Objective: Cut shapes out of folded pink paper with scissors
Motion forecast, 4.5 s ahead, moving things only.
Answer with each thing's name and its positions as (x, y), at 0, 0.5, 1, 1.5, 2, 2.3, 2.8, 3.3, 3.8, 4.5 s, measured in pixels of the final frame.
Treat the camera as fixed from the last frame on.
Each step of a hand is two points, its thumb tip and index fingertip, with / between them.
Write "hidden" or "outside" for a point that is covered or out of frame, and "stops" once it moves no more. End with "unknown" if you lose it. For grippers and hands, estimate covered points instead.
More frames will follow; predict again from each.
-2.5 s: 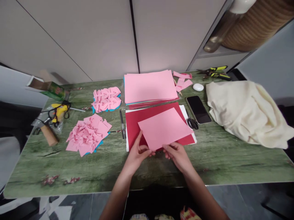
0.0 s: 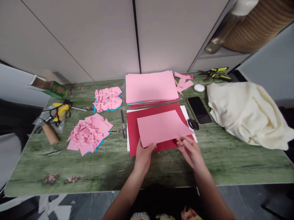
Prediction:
large creased pink paper sheet: (163, 128) (165, 130) (159, 130) (165, 127) (164, 126) (162, 128) (160, 130) (178, 119) (151, 141) (169, 127)
left hand: (154, 142)/(147, 133) (159, 146)/(152, 136) (150, 145)/(141, 133) (143, 143)/(134, 130) (142, 143)/(136, 131) (141, 145)/(138, 134) (138, 149)/(137, 140) (138, 145)/(138, 139) (138, 141)/(144, 141) (161, 137)/(156, 130)
right hand: (183, 139)/(181, 140) (161, 146)/(162, 147) (181, 140)/(183, 143) (189, 138)/(190, 142) (190, 137)/(187, 139) (191, 138)/(187, 140) (183, 138)/(184, 138) (200, 137)/(201, 137) (174, 158)/(168, 155) (177, 143)/(179, 138)

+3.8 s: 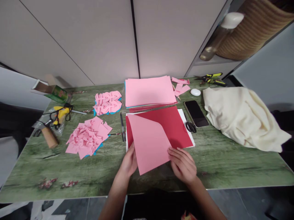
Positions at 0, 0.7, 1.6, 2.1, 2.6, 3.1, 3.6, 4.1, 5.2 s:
large creased pink paper sheet: (149, 144) (167, 130) (157, 135) (160, 146) (170, 126) (167, 127) (162, 126) (163, 126) (166, 129)
left hand: (136, 143)/(142, 143) (159, 139)/(155, 133) (144, 132)/(151, 130) (141, 145)/(150, 136) (156, 145)/(153, 138) (156, 147)/(150, 138) (150, 145)/(143, 136) (154, 145)/(149, 135) (144, 143)/(144, 139)
right hand: (172, 160)/(166, 158) (175, 145)/(177, 140) (158, 162)/(150, 153) (175, 145)/(171, 142) (174, 140)/(176, 138) (164, 144)/(171, 136) (188, 138)/(191, 137) (160, 146)/(160, 138) (185, 136)/(187, 132)

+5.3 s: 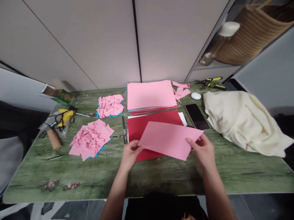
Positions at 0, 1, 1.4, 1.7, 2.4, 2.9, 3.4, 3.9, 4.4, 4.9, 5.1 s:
large creased pink paper sheet: (169, 139) (156, 147) (158, 127) (157, 127) (152, 120) (150, 115) (144, 113) hidden hidden hidden hidden
black-handled scissors: (191, 129) (191, 129) (191, 131) (191, 132) (191, 135) (194, 130) (199, 135) (196, 140) (199, 139) (204, 144) (205, 143)
left hand: (145, 146)/(144, 143) (147, 145)/(143, 137) (132, 139)/(130, 135) (132, 138)/(131, 136) (128, 127)/(128, 125) (127, 128)/(128, 127) (120, 126)/(122, 123) (83, 94)/(84, 88) (90, 101)/(90, 92) (94, 102)/(92, 92) (94, 103)/(92, 92)
right hand: (187, 138)/(190, 133) (169, 148)/(174, 152) (189, 139)/(191, 134) (191, 139)/(194, 133) (193, 131)/(196, 132) (189, 129)/(193, 131) (199, 140)/(193, 138) (192, 136)/(185, 137) (193, 136)/(188, 136) (196, 140)/(186, 133) (196, 139)/(186, 131)

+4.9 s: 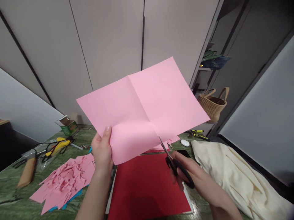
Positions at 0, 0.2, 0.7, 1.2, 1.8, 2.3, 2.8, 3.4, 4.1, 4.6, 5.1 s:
large creased pink paper sheet: (143, 109) (144, 108) (144, 107) (143, 107) (142, 108) (142, 107) (141, 108) (142, 126) (143, 134) stops
black-handled scissors: (172, 161) (172, 161) (171, 161) (170, 160) (168, 159) (167, 157) (167, 157) (157, 173) (164, 175) (183, 160) (168, 147)
small pink paper strip with drawn outlines: (174, 137) (174, 137) (174, 137) (174, 137) (174, 137) (174, 137) (174, 137) (174, 137) (174, 138) (167, 136) (157, 144)
left hand: (109, 127)/(109, 122) (110, 127)/(109, 122) (108, 127)/(108, 122) (107, 128)/(107, 121) (108, 127)/(110, 123) (108, 127)/(110, 123) (107, 127)/(109, 122) (125, 126)/(125, 128) (169, 141)/(171, 140) (166, 133)/(168, 131) (157, 147)/(159, 144)
right hand: (173, 166)/(167, 163) (174, 166)/(167, 161) (174, 167)/(167, 163) (172, 166)/(169, 169) (169, 164)/(169, 170) (169, 164)/(169, 171) (168, 164)/(168, 170) (163, 183)/(167, 180) (173, 197)/(172, 186) (185, 177)/(182, 172) (162, 152)/(167, 147)

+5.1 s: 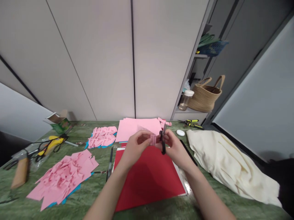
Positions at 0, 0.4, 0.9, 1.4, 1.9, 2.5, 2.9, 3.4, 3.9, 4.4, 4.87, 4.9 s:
black-handled scissors: (163, 138) (164, 138) (165, 139) (167, 139) (167, 139) (164, 137) (162, 147) (160, 152) stops
small pink paper strip with drawn outlines: (151, 136) (151, 143) (148, 159) (152, 154) (150, 160) (142, 150) (119, 151) (123, 156) (122, 157) (120, 158) stops
left hand: (152, 140)/(154, 137) (150, 140)/(151, 135) (153, 141)/(153, 142) (150, 137)/(151, 141) (152, 140)/(152, 144) (146, 134)/(147, 138) (136, 132)/(135, 134) (140, 137)/(140, 141) stops
right hand: (156, 144)/(162, 139) (163, 144)/(166, 140) (164, 144)/(166, 140) (162, 144)/(168, 139) (161, 146)/(167, 140) (163, 143)/(165, 139) (160, 151)/(163, 152) (159, 156)/(165, 159) (159, 158)/(167, 161) stops

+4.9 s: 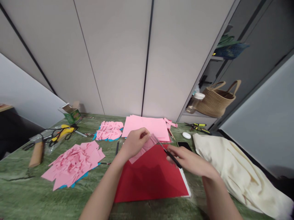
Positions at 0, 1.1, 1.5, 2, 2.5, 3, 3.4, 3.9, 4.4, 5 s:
right hand: (166, 157)/(172, 161) (166, 155)/(173, 159) (166, 154)/(174, 159) (167, 153)/(175, 158) (167, 152)/(175, 157) (164, 155)/(172, 159) (163, 154)/(167, 160) stops

